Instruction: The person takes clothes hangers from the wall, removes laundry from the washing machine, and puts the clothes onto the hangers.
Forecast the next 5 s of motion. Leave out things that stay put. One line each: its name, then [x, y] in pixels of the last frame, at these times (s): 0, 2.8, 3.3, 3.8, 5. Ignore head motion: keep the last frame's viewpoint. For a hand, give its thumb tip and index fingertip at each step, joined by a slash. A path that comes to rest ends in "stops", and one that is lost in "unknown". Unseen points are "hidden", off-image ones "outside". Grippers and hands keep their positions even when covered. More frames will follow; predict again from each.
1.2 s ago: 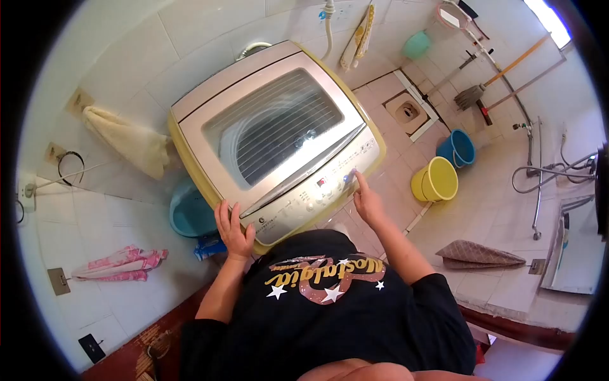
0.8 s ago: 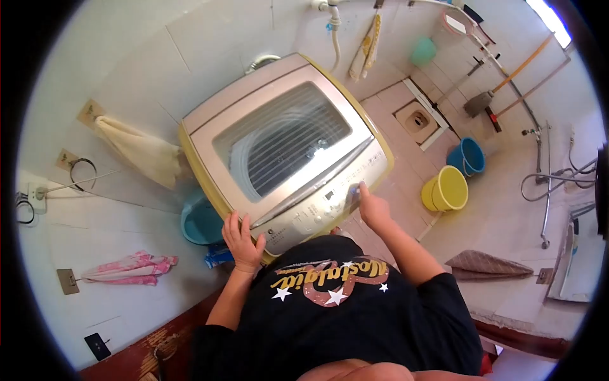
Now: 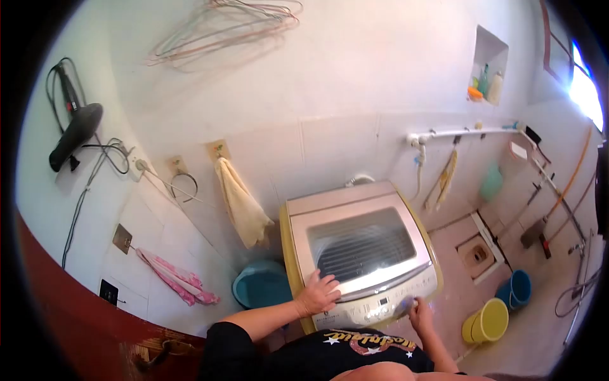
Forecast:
washing machine lid: [360, 246] [346, 175] stops
purple wire hanger: [228, 33] hidden hidden outside [503, 273]
pink wire hanger: [233, 40] hidden hidden outside [499, 287]

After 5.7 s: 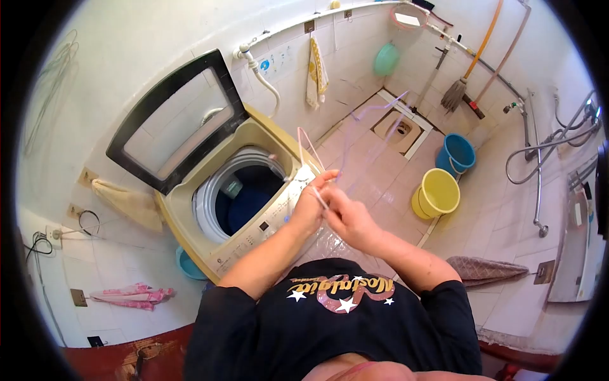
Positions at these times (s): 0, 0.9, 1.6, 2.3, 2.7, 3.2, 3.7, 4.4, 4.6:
purple wire hanger: [360, 148] [346, 180] [331, 175] [344, 194] [350, 198] [347, 182] [395, 148] [578, 111] [553, 159]
pink wire hanger: [312, 176] [261, 248] [232, 215] [271, 208] [271, 208] [271, 208] hidden hidden hidden
navy blue shorts: [247, 205] [247, 205] [247, 205] [247, 205] [254, 206] [230, 165] [169, 117] [501, 122] [501, 148]
left hand: [331, 188]/[336, 173] [304, 259]/[314, 271] [244, 202]/[239, 208] [258, 217]/[258, 221] [247, 226]/[243, 233] [217, 171]/[218, 174] outside unknown
right hand: [326, 215]/[323, 196] [338, 176]/[334, 177] [356, 172]/[352, 163] [361, 187]/[364, 183] [365, 193]/[368, 189] [369, 185]/[369, 180] [406, 134]/[401, 133] [553, 93]/[551, 82] [552, 113]/[545, 117]

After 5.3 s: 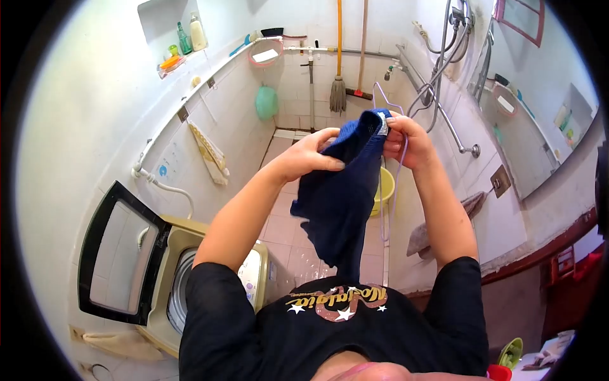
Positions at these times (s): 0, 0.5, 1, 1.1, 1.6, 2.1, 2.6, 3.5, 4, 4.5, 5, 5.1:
purple wire hanger: [392, 157] [390, 147] [371, 162] [342, 147] [339, 137] [379, 171] [451, 205] hidden hidden hidden hidden hidden
pink wire hanger: [237, 291] [237, 291] [237, 291] [237, 291] [237, 291] [237, 291] [237, 291] [237, 291] [241, 299] [157, 281] [277, 188] [338, 221]
navy blue shorts: [343, 195] [333, 192] [315, 175] [308, 170] [343, 194] [377, 223] [410, 237] [419, 242] stops
left hand: [334, 162]/[346, 138] [332, 121]/[334, 127] [332, 120]/[326, 117] [319, 109]/[314, 110] [270, 123]/[271, 123] [340, 164]/[332, 151] [261, 226]/[261, 219] [234, 312]/[232, 310] [233, 308]/[237, 311] [153, 301]/[155, 296] [196, 260]/[200, 262] [216, 296]/[216, 299]
right hand: [390, 120]/[391, 123] [387, 157]/[383, 155] [427, 146]/[410, 146] [388, 146]/[372, 151] [354, 129]/[356, 140] [384, 166]/[381, 169] [462, 199]/[460, 202] [395, 217]/[398, 218] [325, 262]/[326, 260] [179, 268]/[173, 251] [251, 180]/[253, 183] [317, 186]/[319, 191]

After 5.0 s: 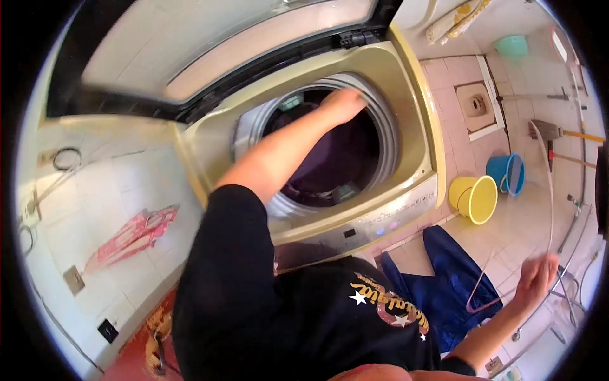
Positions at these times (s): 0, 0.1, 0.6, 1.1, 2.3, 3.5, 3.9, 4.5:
pink wire hanger: [523, 248] [488, 295] [444, 275] [443, 275] hidden [537, 352] [534, 345] [521, 325]
purple shorts: [328, 162] [328, 162] [317, 146] [328, 146] hidden [500, 356] [494, 349] [485, 350]
left hand: [358, 107]/[355, 107] [308, 134]/[302, 133] [279, 150]/[276, 144] [279, 149]/[282, 141] unknown
right hand: [543, 262]/[539, 261] [521, 289]/[517, 290] [467, 278]/[464, 281] [461, 278]/[460, 281] unknown

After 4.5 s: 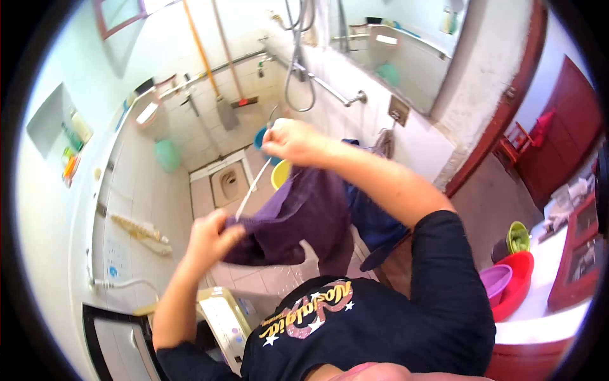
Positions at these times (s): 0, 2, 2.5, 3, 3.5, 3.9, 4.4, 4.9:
white wire hanger: hidden hidden hidden [109, 379] [160, 327] [202, 289] [232, 290] [238, 286]
purple shorts: [300, 219] hidden hidden [353, 207] stops
black floral shorts: hidden [215, 378] [215, 378] [215, 378] [215, 378] [215, 378] [239, 349] [244, 350]
right hand: [265, 148]/[267, 148] [218, 225]/[215, 213] unknown

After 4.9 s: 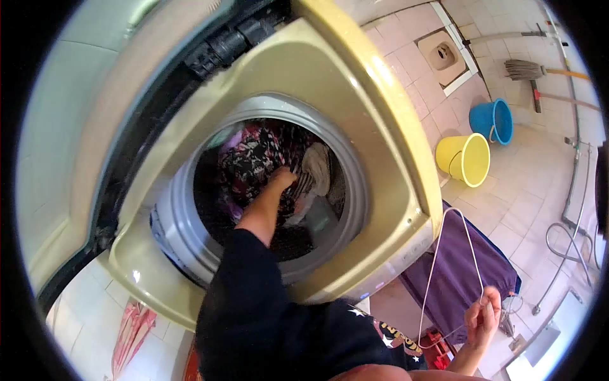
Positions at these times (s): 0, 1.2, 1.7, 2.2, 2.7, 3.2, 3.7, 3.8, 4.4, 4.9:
white wire hanger: [454, 281] [555, 318] [559, 316] [512, 367] [529, 353] [529, 354] [516, 380] [522, 375] [541, 356] [528, 347]
black floral shorts: [257, 164] hidden hidden hidden outside outside hidden hidden outside outside
right hand: [490, 302]/[487, 291] [522, 342]/[538, 318] [547, 322]/[551, 313] [513, 366]/[523, 360] [546, 351]/[546, 343] [534, 357]/[540, 349] outside [517, 376]/[525, 374] [539, 361]/[546, 352] [534, 348]/[535, 344]

